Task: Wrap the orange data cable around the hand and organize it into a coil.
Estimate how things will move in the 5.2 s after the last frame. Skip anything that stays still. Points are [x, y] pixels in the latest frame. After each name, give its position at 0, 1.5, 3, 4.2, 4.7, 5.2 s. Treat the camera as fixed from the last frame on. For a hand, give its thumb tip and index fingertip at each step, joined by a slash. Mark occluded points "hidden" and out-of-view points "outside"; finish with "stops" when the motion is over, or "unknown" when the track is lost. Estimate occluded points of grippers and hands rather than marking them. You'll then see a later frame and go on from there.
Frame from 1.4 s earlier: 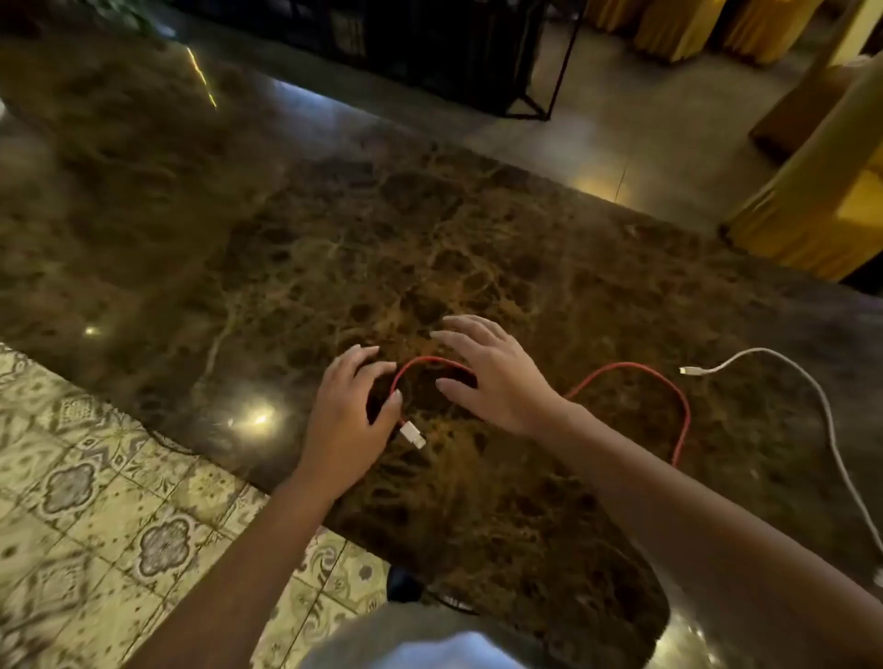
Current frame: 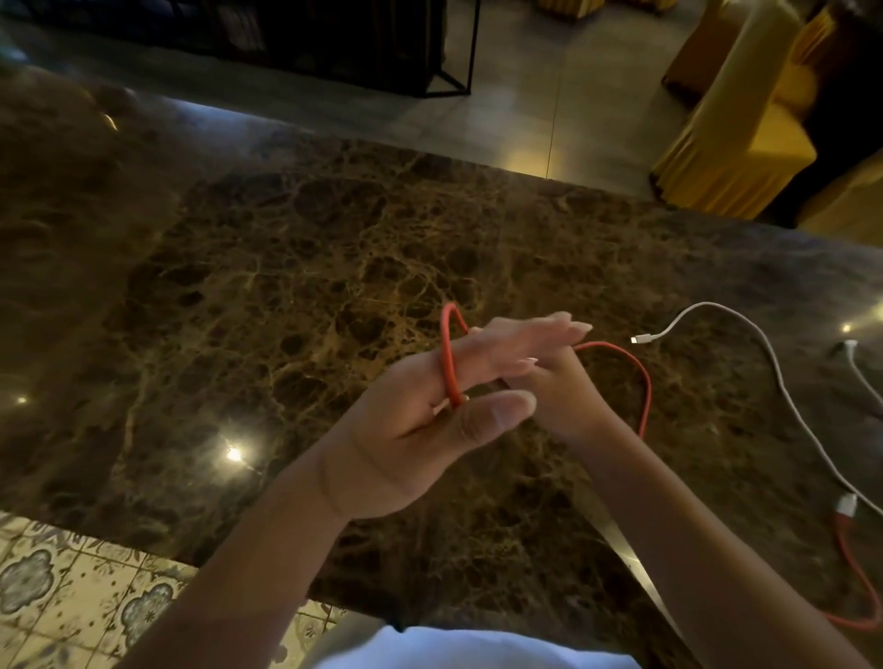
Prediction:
orange data cable: [607, 346] [489, 379] [417, 354] [635, 523] [684, 526] [737, 529]
left hand: [528, 386]/[552, 317] [529, 517]/[563, 483] [369, 294]/[483, 283] [763, 500]/[780, 553] unknown
right hand: [468, 348]/[472, 372] [486, 351]/[484, 353] [454, 371]/[466, 420] [726, 531]/[738, 564] unknown

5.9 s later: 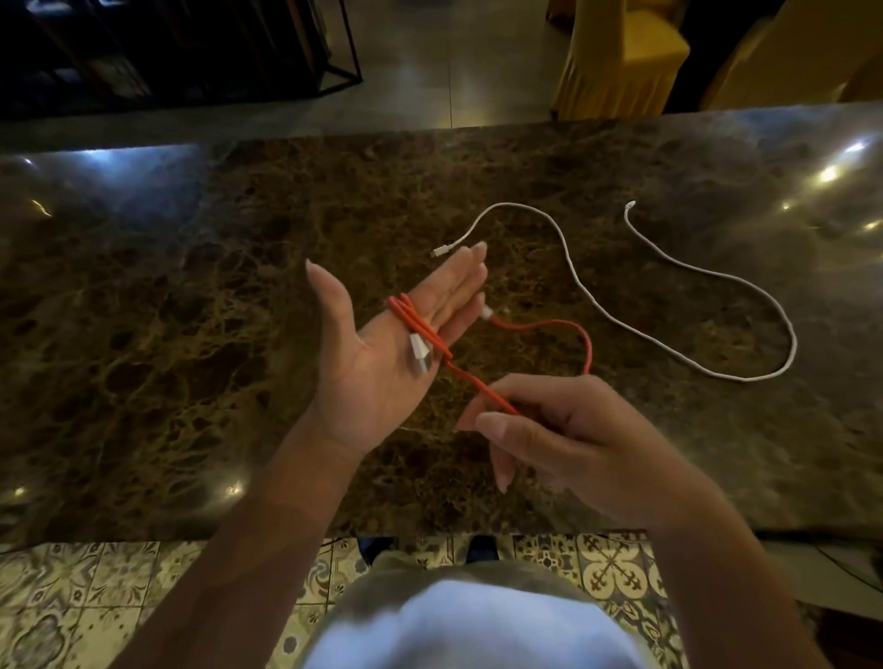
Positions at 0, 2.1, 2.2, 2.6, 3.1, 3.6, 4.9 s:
orange data cable: [430, 337] hidden [496, 337] [463, 322] [470, 365] [448, 412] [471, 381]

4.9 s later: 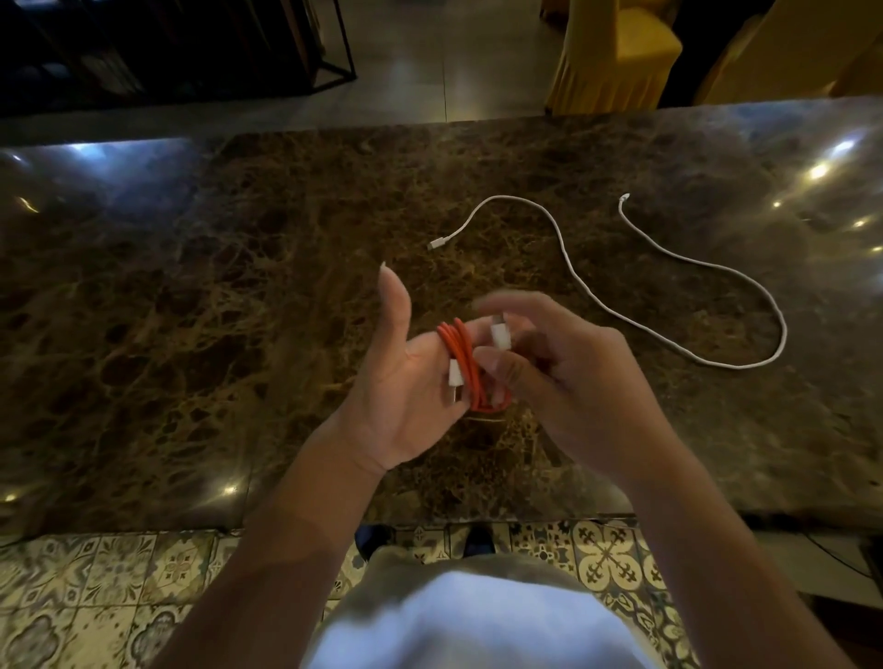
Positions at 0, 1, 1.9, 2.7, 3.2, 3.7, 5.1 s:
orange data cable: [469, 364] [451, 362] [438, 367] [376, 314] [422, 353] [452, 390] [434, 393]
left hand: [399, 265]/[540, 319] [366, 278]/[501, 316] [409, 296]/[495, 302] [258, 248]/[428, 224] unknown
right hand: [484, 354]/[481, 306] [477, 375]/[459, 358] [498, 401]/[478, 382] [459, 369]/[439, 354] [459, 392]/[459, 371] [483, 389]/[472, 386] [510, 296]/[473, 331]

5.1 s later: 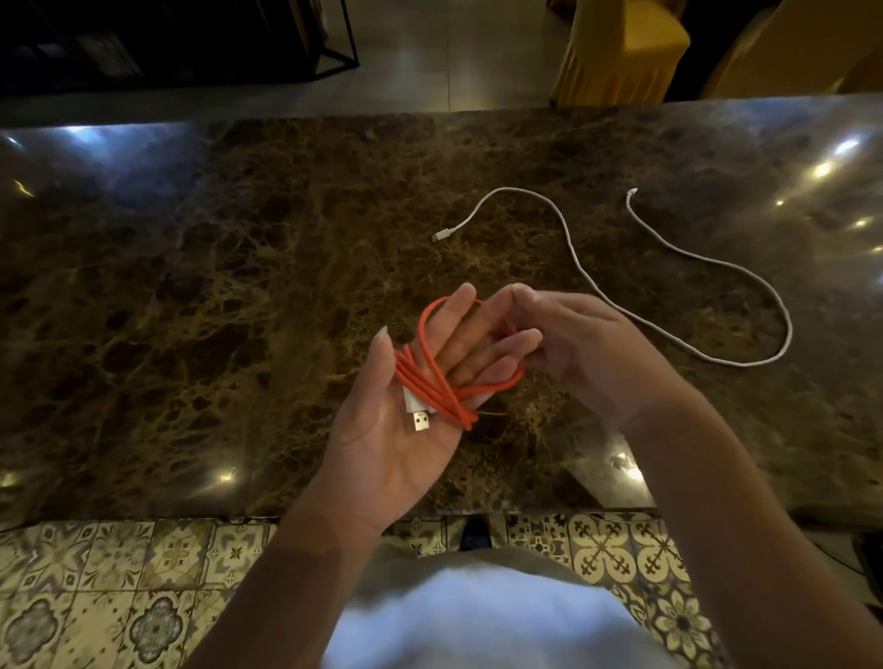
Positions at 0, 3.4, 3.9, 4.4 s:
orange data cable: [441, 386] [403, 397] [435, 415] [400, 397]
left hand: [417, 321]/[487, 300] [375, 344]/[454, 359] [390, 331]/[486, 354] [368, 321]/[478, 347]

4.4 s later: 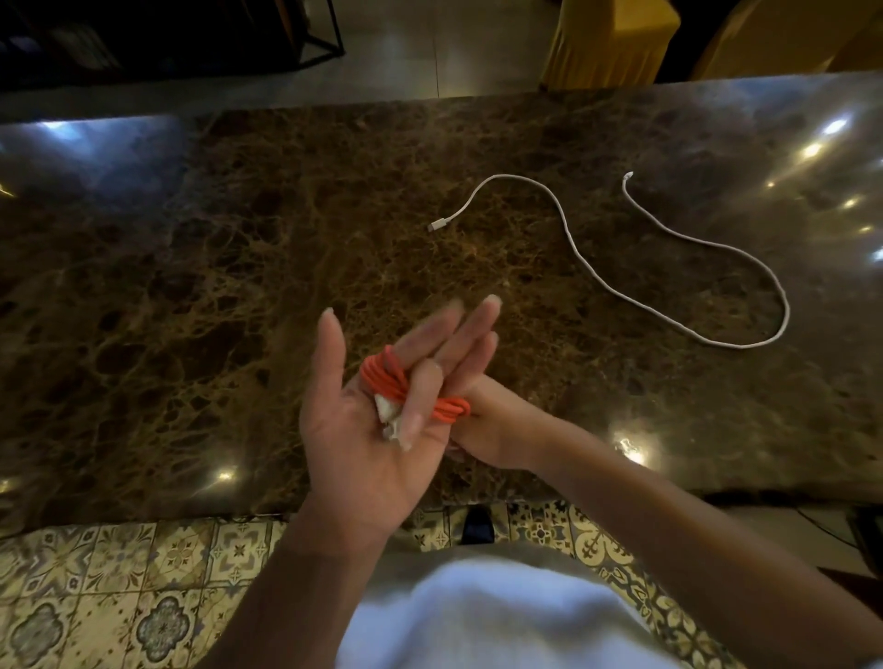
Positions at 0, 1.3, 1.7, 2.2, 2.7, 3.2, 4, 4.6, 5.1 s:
orange data cable: [404, 390] [379, 390] [373, 366] [363, 384] [400, 368] [409, 369] [417, 388] [424, 400] [396, 374]
left hand: [371, 314]/[483, 337] [320, 316]/[401, 350] [308, 319]/[377, 327] [302, 327]/[378, 337] [323, 314]/[413, 310] [314, 318]/[421, 298] [372, 318]/[447, 316] [339, 331]/[443, 332] [343, 327]/[419, 342]
right hand: [435, 419]/[422, 414] [418, 426]/[423, 423] [404, 399]/[423, 450] [396, 418]/[438, 467] [431, 347]/[468, 394] [425, 343]/[446, 348] [446, 383]/[416, 373] [439, 390]/[425, 395] [419, 416]/[412, 430]

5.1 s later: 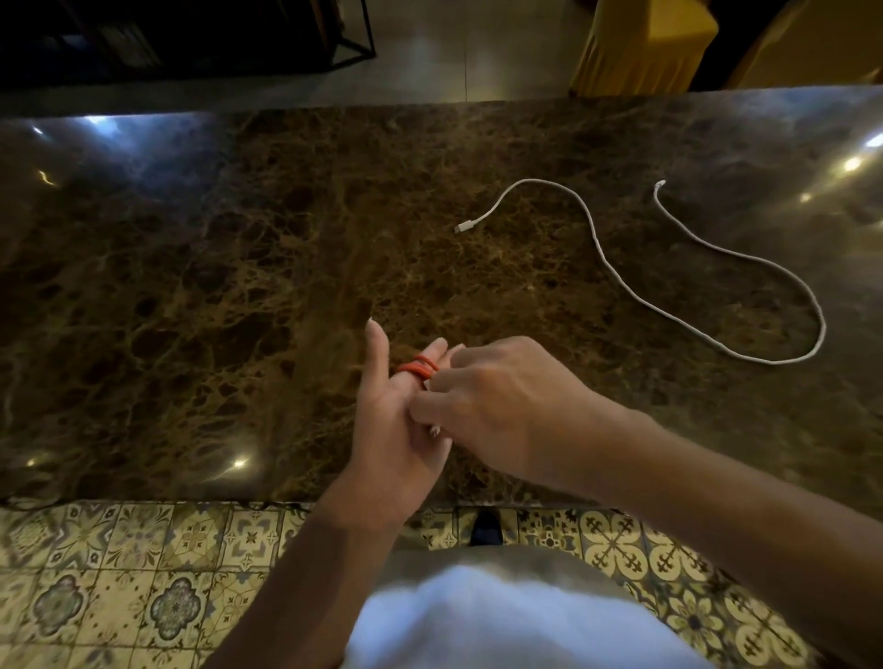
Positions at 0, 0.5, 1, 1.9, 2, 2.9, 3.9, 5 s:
orange data cable: [421, 371] [418, 369] [448, 367] [417, 350] [414, 354] [416, 386] [432, 456] [443, 359]
left hand: [372, 322]/[442, 341] [327, 323]/[426, 300] [405, 308]/[459, 305] [378, 295]/[424, 277] [388, 301]/[417, 280] [448, 371]/[467, 321] [450, 357]/[505, 472] [389, 327]/[487, 342]
right hand: [442, 413]/[435, 427] [462, 364]/[459, 371] [454, 412]/[444, 367] [440, 379]/[448, 354] [437, 376]/[437, 352] [455, 353]/[454, 317] [426, 396]/[436, 422] [435, 358]/[438, 340]

